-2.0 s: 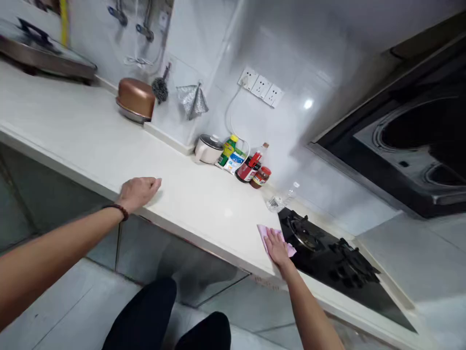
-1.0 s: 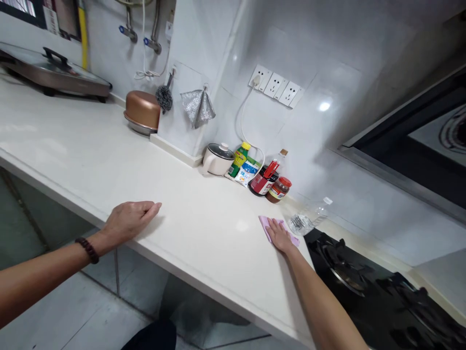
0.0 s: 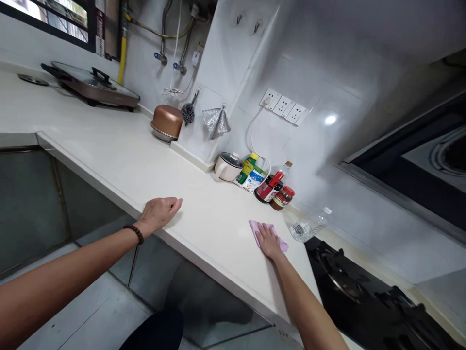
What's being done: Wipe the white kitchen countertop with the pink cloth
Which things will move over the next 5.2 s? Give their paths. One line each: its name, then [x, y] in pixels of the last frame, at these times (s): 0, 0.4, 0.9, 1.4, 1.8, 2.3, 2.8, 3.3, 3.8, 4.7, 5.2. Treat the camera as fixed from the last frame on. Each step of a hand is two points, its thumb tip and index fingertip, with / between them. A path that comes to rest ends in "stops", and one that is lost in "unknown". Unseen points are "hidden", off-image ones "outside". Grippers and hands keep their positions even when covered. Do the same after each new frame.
pink cloth: [267, 236] [267, 274] [253, 218] [254, 202] [248, 213] [241, 254] [236, 213] [235, 191] [225, 198] [246, 260] [310, 298]
right hand: [257, 232]/[259, 224] [255, 277]/[254, 258] [244, 216]/[245, 209] [245, 196]/[248, 193] [239, 209]/[241, 204] [230, 259]/[230, 242] [227, 213]/[228, 204] [227, 187]/[230, 183] [215, 196]/[218, 191] [234, 262]/[234, 245] [299, 295]/[297, 279]

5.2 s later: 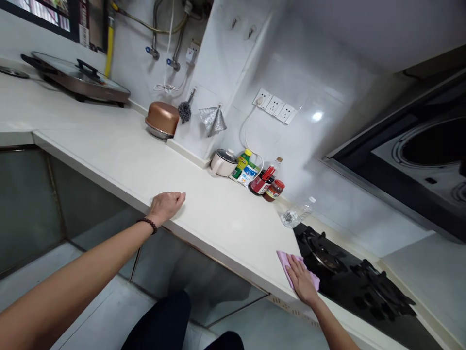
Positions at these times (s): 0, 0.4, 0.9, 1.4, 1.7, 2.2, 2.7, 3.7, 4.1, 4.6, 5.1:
pink cloth: [297, 271] [297, 274] [290, 244] [288, 238] [286, 249] [280, 248] [273, 247] [251, 237] [299, 275] [275, 257] [221, 228]
right hand: [288, 269]/[287, 258] [286, 271]/[286, 259] [281, 241]/[283, 235] [279, 233]/[281, 227] [276, 243]/[277, 236] unknown

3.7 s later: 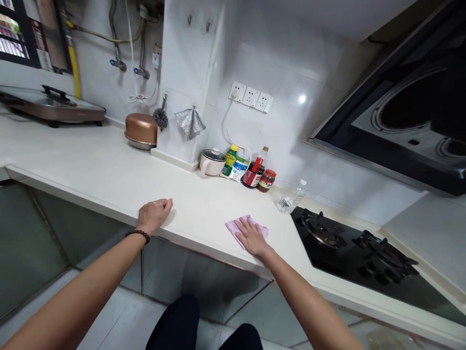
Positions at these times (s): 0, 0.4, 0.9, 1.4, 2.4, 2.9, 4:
pink cloth: [246, 230] [299, 258] [272, 245] [214, 227] [299, 263] [251, 228] [297, 266]
right hand: [236, 233]/[236, 223] [288, 257]/[286, 245] [261, 245]/[262, 234] [201, 232]/[203, 219] [287, 261]/[286, 249] [239, 228]/[241, 219] [293, 266]/[287, 256]

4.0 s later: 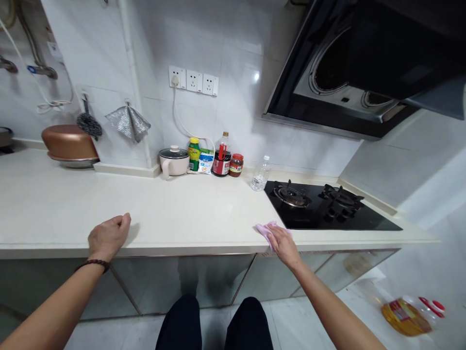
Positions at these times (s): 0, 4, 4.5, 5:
pink cloth: [272, 233] [271, 237] [318, 240] [294, 243]
right hand: [268, 235]/[264, 228] [263, 236]/[259, 226] [323, 240]/[317, 237] [291, 238]/[287, 242]

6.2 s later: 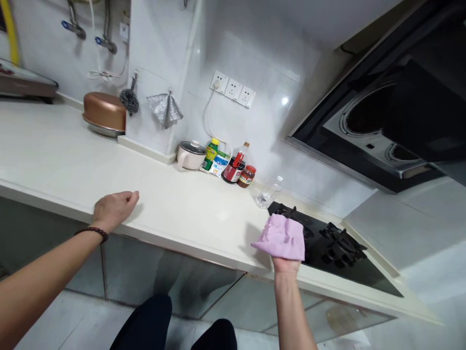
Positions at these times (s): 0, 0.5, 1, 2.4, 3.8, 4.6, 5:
pink cloth: [281, 238] [247, 239] [246, 239] [220, 222] [190, 188] [198, 180] [208, 187]
left hand: [137, 196]/[132, 206] [137, 195]/[131, 205] [138, 195]/[133, 205] [208, 214]/[207, 211] [196, 192]/[196, 185] [205, 183]/[204, 179] [213, 192]/[213, 187]
right hand: [295, 229]/[284, 220] [268, 222]/[261, 219] [248, 233]/[254, 235] [234, 221]/[236, 215] [244, 195]/[241, 194] [240, 199]/[236, 200] [239, 197]/[235, 198]

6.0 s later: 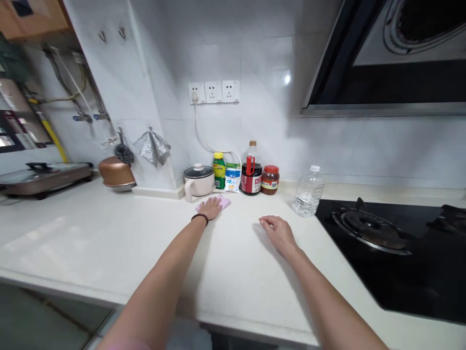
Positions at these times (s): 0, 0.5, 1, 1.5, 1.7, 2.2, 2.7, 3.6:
pink cloth: [214, 204] [202, 221] [240, 233] [180, 217] [148, 215] [168, 216] [190, 268] [127, 233]
left hand: [221, 206]/[220, 200] [210, 223]/[211, 215] [250, 240]/[251, 227] [187, 220]/[190, 211] [158, 212]/[161, 206] [177, 218]/[179, 210] [197, 277]/[206, 255] [141, 232]/[143, 223]

